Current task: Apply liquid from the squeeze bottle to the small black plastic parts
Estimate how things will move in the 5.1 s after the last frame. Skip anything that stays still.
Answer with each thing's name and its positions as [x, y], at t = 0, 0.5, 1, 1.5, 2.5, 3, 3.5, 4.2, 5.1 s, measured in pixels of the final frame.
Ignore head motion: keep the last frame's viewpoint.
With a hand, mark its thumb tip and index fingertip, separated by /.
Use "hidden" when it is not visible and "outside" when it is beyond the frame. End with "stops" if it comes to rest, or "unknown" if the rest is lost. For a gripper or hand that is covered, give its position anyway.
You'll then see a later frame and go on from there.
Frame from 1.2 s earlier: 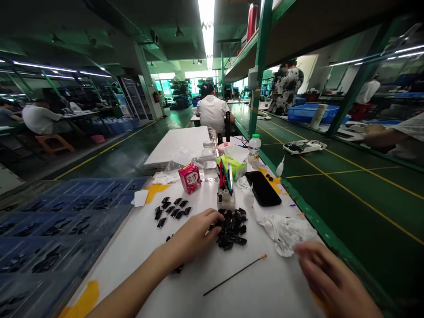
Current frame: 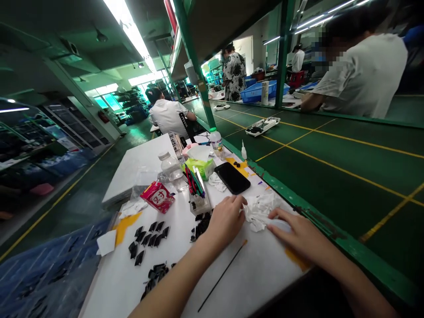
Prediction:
white squeeze bottle: [280, 225] [279, 216] [300, 215] [329, 213] [296, 259] [268, 263] [259, 218] [273, 261] [223, 222]
crumpled white tissue: [260, 212] [261, 207] [262, 210] [263, 214] [248, 213] stops
thin black rod with orange tip: [223, 275] [223, 275] [223, 275] [223, 275] [223, 275] [223, 275] [223, 275] [237, 283] [245, 255]
left hand: [247, 213]/[245, 205] [245, 212]/[252, 213] unknown
right hand: [265, 224]/[268, 222] [267, 215]/[264, 215] unknown

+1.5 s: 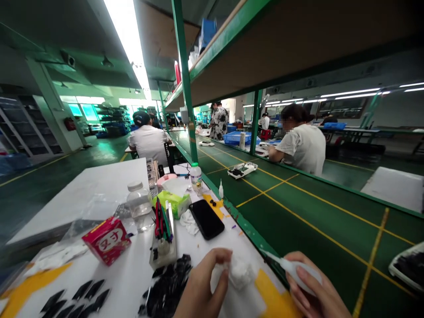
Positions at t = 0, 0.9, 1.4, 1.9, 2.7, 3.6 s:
white squeeze bottle: [299, 273] outside outside [235, 277] outside [195, 285]
crumpled white tissue: [240, 272] [224, 270] stops
left hand: [221, 269]/[230, 261] outside outside outside outside outside
right hand: [296, 263]/[284, 265] [273, 314]/outside outside/[233, 317] [228, 276]/[232, 266] outside [182, 281]/[192, 259]

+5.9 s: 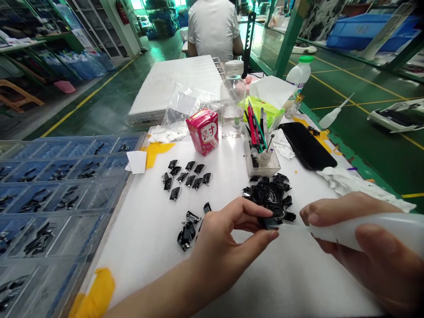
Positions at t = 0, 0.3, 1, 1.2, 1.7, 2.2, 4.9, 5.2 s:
white squeeze bottle: hidden [370, 233] [367, 232] [367, 232] [366, 231] hidden [357, 236] [359, 237]

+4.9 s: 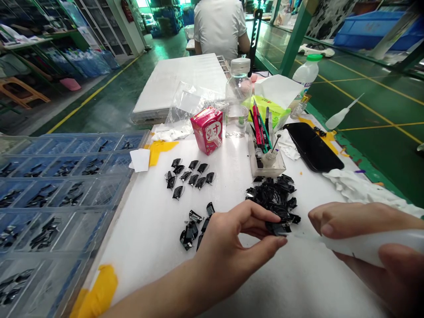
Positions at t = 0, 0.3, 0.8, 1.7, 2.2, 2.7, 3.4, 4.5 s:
white squeeze bottle: [376, 247] [377, 247] [310, 157] [292, 152] stops
small black plastic part: [280, 229] [279, 228] [225, 181] [249, 196] [259, 207] [263, 208] [246, 188] [240, 182]
slim metal pick tool: hidden hidden hidden hidden [338, 145] [293, 181] [296, 171] [296, 173]
left hand: [290, 242]/[280, 229] [290, 243]/[280, 230] [241, 192]/[224, 185] [259, 205]/[249, 193] [272, 217]/[261, 204] [274, 220]/[264, 207] [256, 194]/[248, 189] [250, 187]/[242, 181]
right hand: [373, 241]/[327, 235] [378, 247]/[334, 236] [294, 160]/[294, 152] [284, 145]/[285, 138] [358, 130]/[369, 147] [303, 152]/[320, 169] [299, 146]/[316, 159] [290, 154]/[312, 164]

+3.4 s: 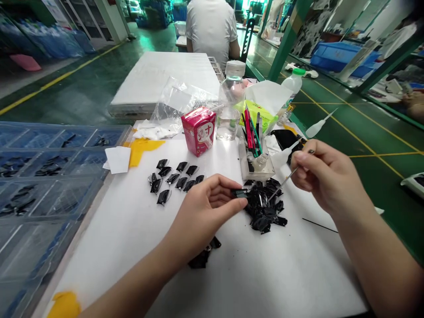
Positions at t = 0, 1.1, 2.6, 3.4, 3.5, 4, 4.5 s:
small black plastic part: [240, 193] [234, 187] [229, 181] stops
small black plastic part: hidden hidden [270, 238] [253, 261] [252, 273] stops
left hand: [251, 200]/[242, 194] [246, 192]/[236, 186] [239, 187]/[231, 180] [239, 186]/[229, 178] stops
right hand: [293, 153]/[307, 165] [284, 159]/[302, 170] [279, 252]/[269, 254] [256, 269]/[248, 267] [253, 276]/[246, 269] [243, 246]/[240, 249] [240, 225]/[239, 225]

